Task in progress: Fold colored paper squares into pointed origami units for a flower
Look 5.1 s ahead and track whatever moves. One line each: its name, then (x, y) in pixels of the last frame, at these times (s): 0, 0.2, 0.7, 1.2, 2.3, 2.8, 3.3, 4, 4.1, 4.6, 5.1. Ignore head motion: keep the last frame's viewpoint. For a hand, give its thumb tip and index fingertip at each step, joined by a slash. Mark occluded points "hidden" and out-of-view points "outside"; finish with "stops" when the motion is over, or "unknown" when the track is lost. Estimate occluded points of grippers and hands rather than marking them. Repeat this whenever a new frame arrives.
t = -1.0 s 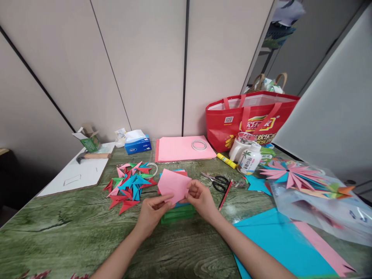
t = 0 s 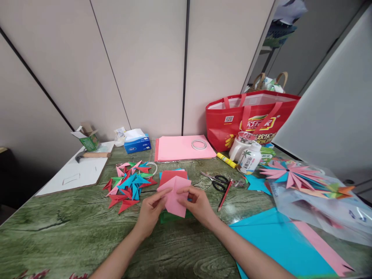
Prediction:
left hand: (168, 199)/(171, 189) (165, 195)/(167, 188) (170, 202)/(170, 184) (174, 204)/(171, 185) (176, 205)/(173, 187) (175, 201)/(172, 211) (176, 202)/(173, 211) (178, 205)/(177, 209) (178, 205)/(177, 210) stops
right hand: (180, 199)/(177, 194) (183, 199)/(175, 197) (177, 209)/(176, 203) (177, 198)/(183, 196) (177, 200)/(183, 194) (178, 203)/(175, 193) stops

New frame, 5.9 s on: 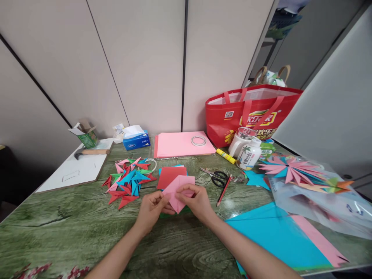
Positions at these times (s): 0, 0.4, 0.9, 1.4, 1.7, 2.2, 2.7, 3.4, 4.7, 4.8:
left hand: (173, 197)/(169, 206) (171, 195)/(170, 204) (178, 201)/(176, 211) (181, 203)/(178, 210) (180, 204)/(178, 209) (181, 203)/(179, 213) (174, 198)/(174, 209) (170, 197)/(171, 211) (174, 201)/(174, 190) (176, 203)/(174, 189)
right hand: (176, 195)/(177, 195) (177, 195)/(178, 194) (179, 191)/(180, 191) (180, 189)/(181, 188) (180, 189)/(181, 188) (179, 191)/(179, 190) (176, 196)/(177, 195) (176, 197)/(178, 196) (178, 195)/(178, 188) (178, 196)/(179, 188)

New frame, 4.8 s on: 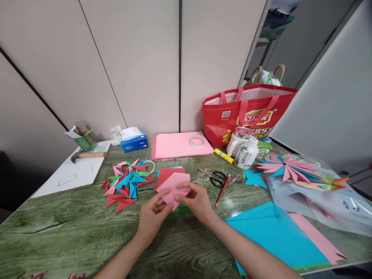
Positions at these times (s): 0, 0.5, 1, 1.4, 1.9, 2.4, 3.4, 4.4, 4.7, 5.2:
left hand: (174, 205)/(172, 191) (176, 207)/(172, 191) (174, 206)/(172, 192) (173, 205)/(171, 192) (172, 207)/(173, 196) (162, 193)/(161, 178) (167, 199)/(166, 183) (173, 206)/(170, 188) stops
right hand: (176, 198)/(177, 190) (177, 197)/(177, 190) (175, 201)/(178, 189) (179, 196)/(184, 173) (188, 179)/(184, 178) (182, 190)/(181, 189) (176, 213)/(173, 203) (174, 199)/(176, 197) stops

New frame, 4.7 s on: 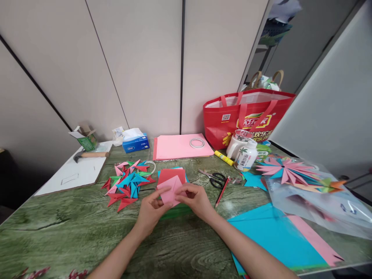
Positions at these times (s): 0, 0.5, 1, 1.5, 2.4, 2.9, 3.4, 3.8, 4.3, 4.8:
pink folded paper square: (171, 191) (171, 191) (170, 189) (170, 189) (170, 191) (173, 191) (175, 194) (175, 194) (171, 199) (165, 198)
left hand: (173, 205)/(171, 189) (174, 206)/(172, 189) (172, 203)/(170, 190) (173, 203)/(170, 189) (173, 205)/(172, 189) (175, 206)/(175, 194) (176, 207)/(174, 188) (177, 208)/(175, 190) (173, 204)/(171, 196) (168, 198)/(164, 194)
right hand: (175, 198)/(176, 196) (175, 197)/(177, 196) (176, 202)/(175, 193) (176, 201)/(176, 193) (179, 194)/(176, 191) (179, 192)/(181, 184) (180, 192)/(181, 195) (179, 191)/(183, 196) (175, 197)/(180, 202) (177, 202)/(175, 191)

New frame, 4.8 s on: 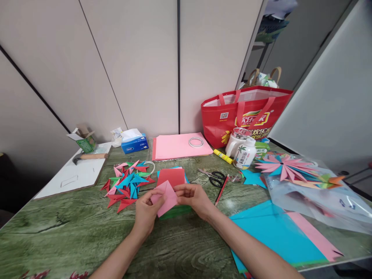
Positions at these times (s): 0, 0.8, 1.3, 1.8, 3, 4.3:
pink folded paper square: (164, 198) (171, 205) (173, 208) (169, 190) (168, 191) (175, 198)
left hand: (167, 199)/(163, 195) (170, 204)/(171, 204) (173, 206)/(173, 204) unknown
right hand: (176, 202)/(174, 191) (175, 193)/(178, 200) (177, 192)/(177, 196) (178, 191)/(177, 191) (178, 193)/(173, 192) (184, 195)/(176, 190)

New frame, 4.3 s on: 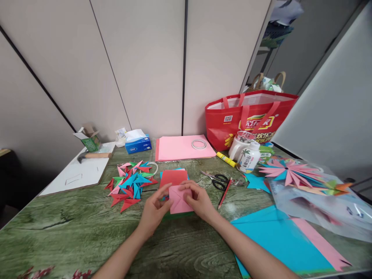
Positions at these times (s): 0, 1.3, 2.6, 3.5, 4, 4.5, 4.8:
pink folded paper square: (179, 199) (173, 190) (177, 190) (177, 192) (178, 192) (177, 194) (177, 196)
left hand: (175, 201)/(173, 186) (173, 201)/(171, 186) (171, 199)/(170, 196) (172, 198)/(169, 196) (172, 197)/(170, 195) (176, 204)/(177, 198) (177, 204)/(181, 204)
right hand: (187, 196)/(180, 191) (179, 203)/(176, 202) (177, 200)/(178, 196) (179, 199)/(179, 198) (179, 200)/(177, 197) (179, 203)/(177, 199) (180, 204)/(177, 198)

